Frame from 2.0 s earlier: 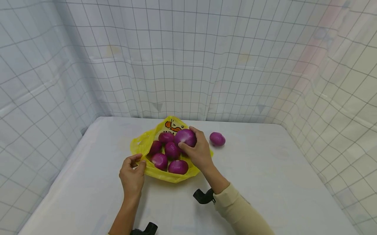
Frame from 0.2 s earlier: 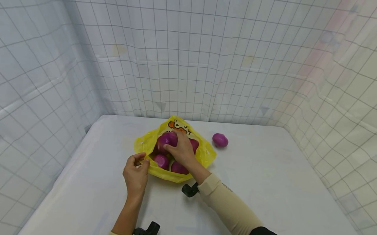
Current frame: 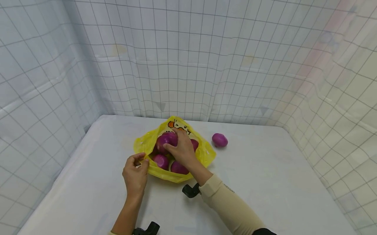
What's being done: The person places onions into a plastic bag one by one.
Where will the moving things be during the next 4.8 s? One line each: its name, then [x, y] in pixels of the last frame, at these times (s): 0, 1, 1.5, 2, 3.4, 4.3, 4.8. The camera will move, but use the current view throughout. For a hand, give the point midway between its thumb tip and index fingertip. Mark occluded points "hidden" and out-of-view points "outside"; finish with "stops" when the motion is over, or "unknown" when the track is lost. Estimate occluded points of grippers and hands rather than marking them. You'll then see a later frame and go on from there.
right hand: [163, 136] [190, 124] [204, 124] [213, 127] [218, 135] [216, 136] [215, 137]

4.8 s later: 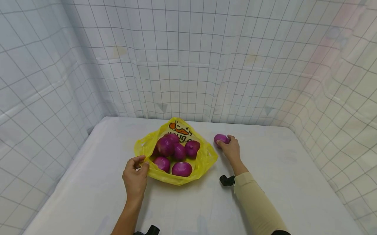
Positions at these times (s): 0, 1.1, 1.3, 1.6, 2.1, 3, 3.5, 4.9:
oval purple onion: [221, 140] [225, 137] [225, 135] [224, 133] [220, 130] [209, 130] [199, 133] [183, 140]
right hand: [217, 138] [220, 135] [220, 133] [219, 131] [216, 128] [205, 128] [195, 132] [178, 138]

